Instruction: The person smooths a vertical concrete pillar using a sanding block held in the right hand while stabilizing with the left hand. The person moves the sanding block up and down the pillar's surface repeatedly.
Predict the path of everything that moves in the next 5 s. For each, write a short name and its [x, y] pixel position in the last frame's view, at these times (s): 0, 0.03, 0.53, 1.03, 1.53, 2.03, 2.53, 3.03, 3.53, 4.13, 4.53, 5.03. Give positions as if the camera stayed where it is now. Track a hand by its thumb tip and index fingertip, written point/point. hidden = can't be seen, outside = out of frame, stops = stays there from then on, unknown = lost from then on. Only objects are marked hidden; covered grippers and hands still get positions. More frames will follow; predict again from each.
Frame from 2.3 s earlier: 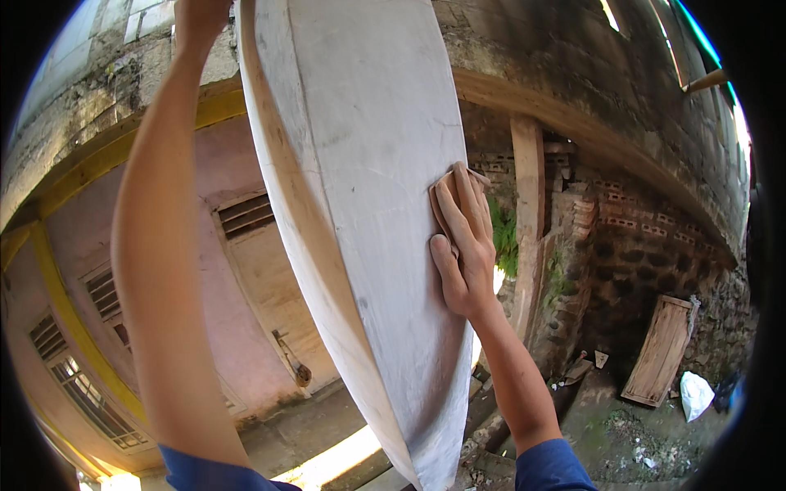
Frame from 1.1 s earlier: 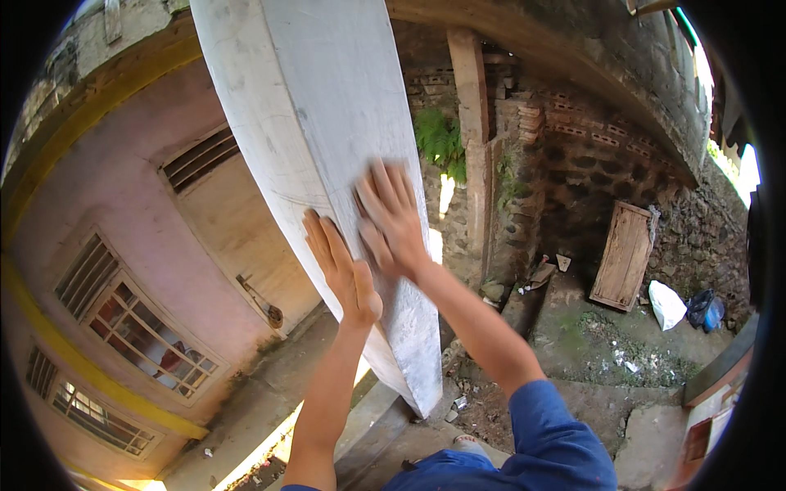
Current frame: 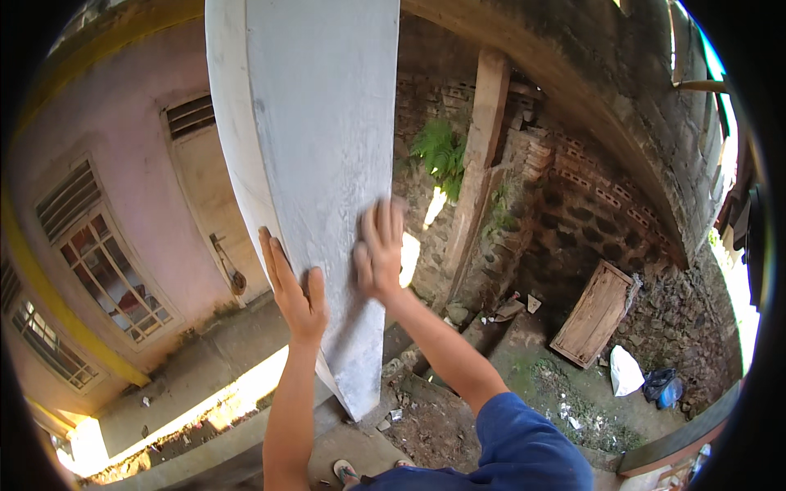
brown sanding block: [382, 221] [382, 238] [373, 75] outside [384, 162] [385, 223] [385, 17] [396, 26] [385, 275] [365, 243] outside [329, 166]
left hand: [309, 264]/[268, 235] [311, 264]/[269, 235] [311, 261]/[269, 235] [318, 263]/[279, 237] [315, 264]/[278, 239] [322, 267]/[285, 242] [322, 271]/[288, 245] [320, 271]/[285, 244] [324, 273]/[289, 247] [323, 276]/[289, 250] [318, 277]/[287, 249] [313, 265]/[281, 230]
right hand: [353, 222]/[359, 183] [354, 244]/[359, 207] [348, 105]/[355, 64] [362, 4]/outside [366, 180]/[370, 143] [361, 232]/[368, 196] [357, 47]/[364, 8] [369, 56]/[377, 19] [373, 276]/[387, 248] [340, 255]/[339, 223] [304, 38]/outside [302, 204]/[298, 164]

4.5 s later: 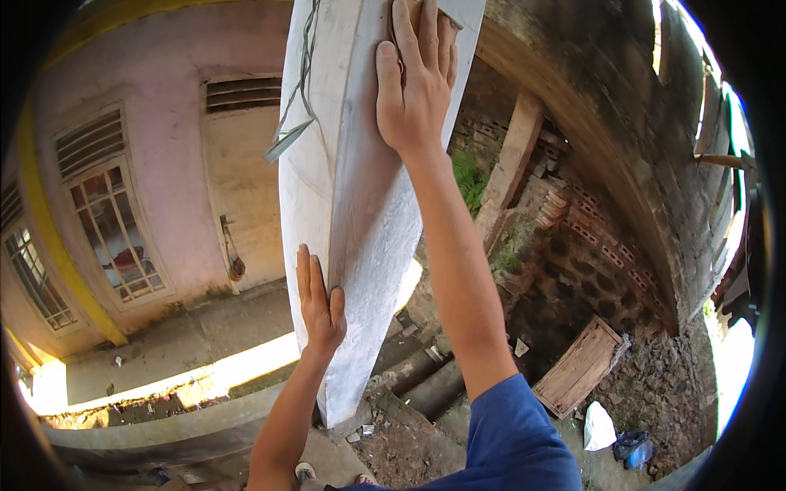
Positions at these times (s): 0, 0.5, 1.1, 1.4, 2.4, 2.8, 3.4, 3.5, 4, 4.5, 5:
brown sanding block: [424, 31] [373, 185] [372, 284] [372, 286] [372, 296] [408, 45] [400, 28] [386, 122] [414, 37] [383, 237] [358, 330]
left hand: [337, 286]/[313, 253] [336, 274]/[312, 234] [331, 311]/[323, 261] [331, 316]/[317, 267] [335, 324]/[333, 287] [338, 323]/[328, 285] [338, 324]/[330, 285] [335, 324]/[328, 283] [340, 325]/[334, 286] [330, 324]/[330, 289] [314, 323]/[330, 290]
right hand: [383, 62]/[393, 16] [340, 215]/[344, 177] [338, 301]/[344, 274] [378, 89]/[402, 46] [348, 309]/[366, 278] [378, 84]/[407, 34] [352, 115]/[381, 55] [347, 173]/[377, 118] [371, 67]/[408, 19] [351, 256]/[375, 214] [330, 340]/[342, 314]

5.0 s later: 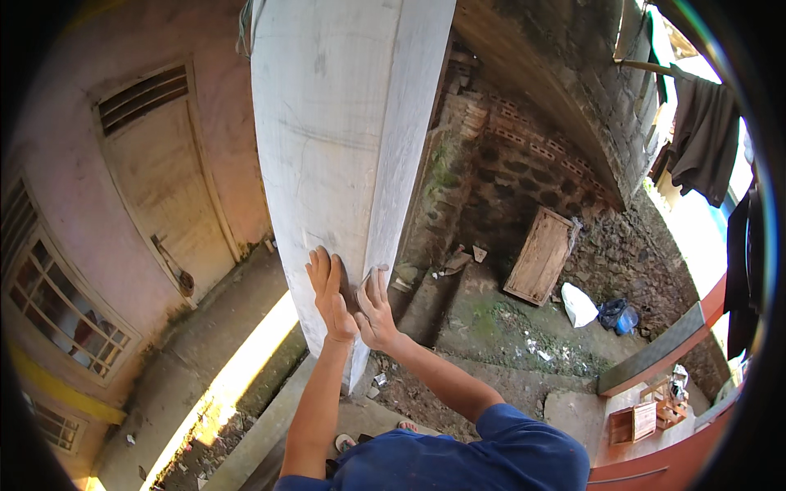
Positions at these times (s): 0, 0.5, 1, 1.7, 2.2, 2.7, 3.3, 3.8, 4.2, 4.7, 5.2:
brown sanding block: [373, 282] [377, 217] [402, 102] [391, 183] [385, 227] [398, 111] [387, 86] outside outside [392, 106] [388, 161]
left hand: [336, 293]/[334, 254] [334, 297]/[331, 254] [325, 179]/[323, 111] [333, 179]/[327, 121] [360, 207]/[340, 142] [371, 206]/[335, 149] [367, 214]/[328, 155] [369, 207]/[332, 152] [368, 202]/[337, 152] [355, 203]/[326, 156] [355, 205]/[316, 161]
right hand: [350, 304]/[352, 273] [346, 246]/[358, 205] [359, 138]/[387, 84] outside [367, 243]/[381, 202] [379, 139]/[388, 89] [357, 123]/[368, 68] outside [387, 12]/outside [358, 116]/[366, 60] [357, 181]/[370, 131]

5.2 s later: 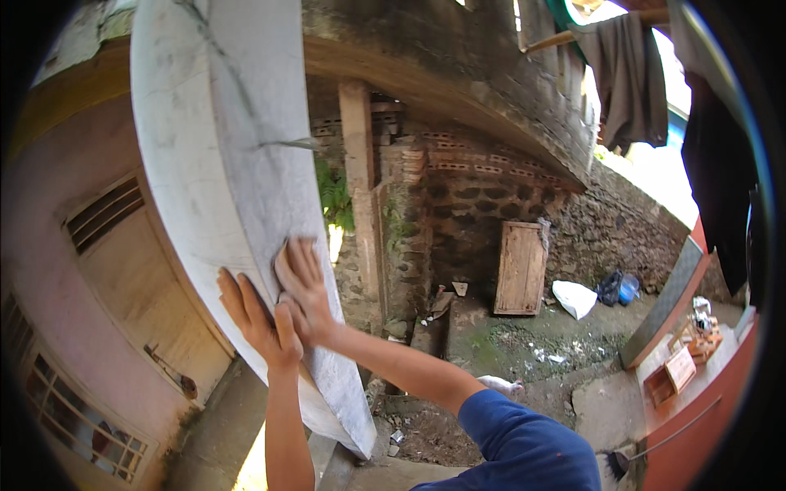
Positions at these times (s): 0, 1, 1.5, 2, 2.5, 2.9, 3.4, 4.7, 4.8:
brown sanding block: [296, 259] [297, 65] [306, 184] [334, 288] [300, 83] [325, 267] [316, 209] stops
green plastic string: [233, 76] [233, 76] [233, 76] [233, 76] [233, 76] [152, 156] [128, 71] [137, 132] [142, 134]
left hand: [279, 306]/[237, 276] [281, 307]/[241, 277] [285, 303]/[238, 275] [271, 250]/[211, 223] [248, 151]/[206, 107] [149, 199]/[144, 176] [147, 189]/[155, 189] outside outside
right hand: [275, 284]/[273, 238] [277, 95]/[287, 57] [289, 200]/[294, 160] [319, 300]/[321, 270] [275, 105]/[285, 71] [309, 283]/[311, 253] [300, 228]/[303, 195] stops

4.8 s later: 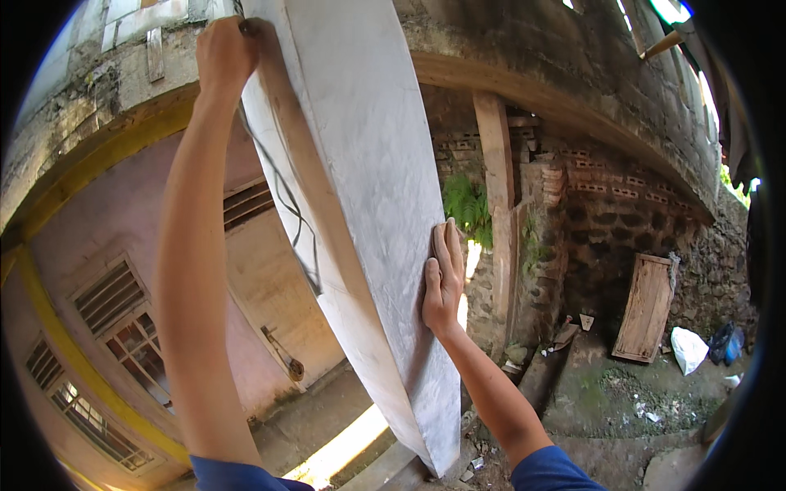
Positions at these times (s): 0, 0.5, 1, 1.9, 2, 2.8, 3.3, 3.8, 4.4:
green plastic string: [268, 157] [187, 89] [222, 75] [202, 114] [186, 129] [214, 79] [241, 42] [236, 23] [232, 5]
left hand: [251, 24]/[238, 14] outside outside [244, 13]/outside outside outside [246, 3]/outside outside [231, 26]/[226, 24]
right hand: [431, 261]/[438, 228] [427, 265]/[433, 234] [434, 265]/[441, 234] [444, 270]/[449, 239] [442, 269]/[447, 237] [435, 266]/[440, 234] stops

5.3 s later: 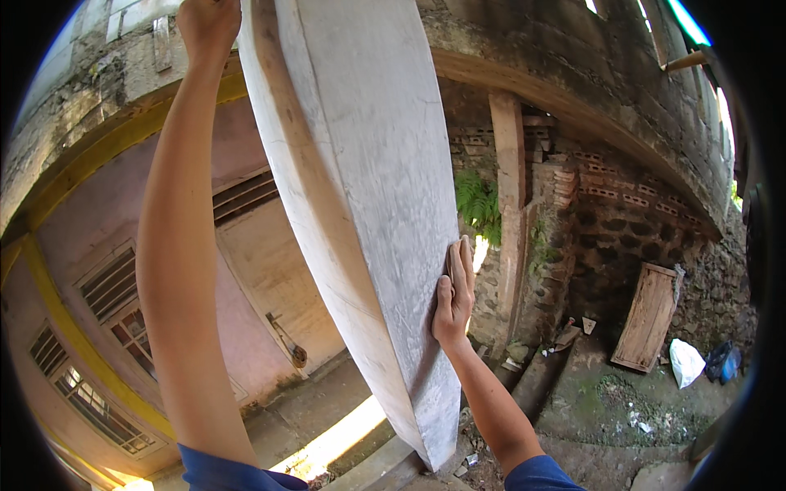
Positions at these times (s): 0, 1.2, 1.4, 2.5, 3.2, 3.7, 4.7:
left hand: outside outside [232, 4]/outside outside outside outside/[235, 0] outside/[223, 4]

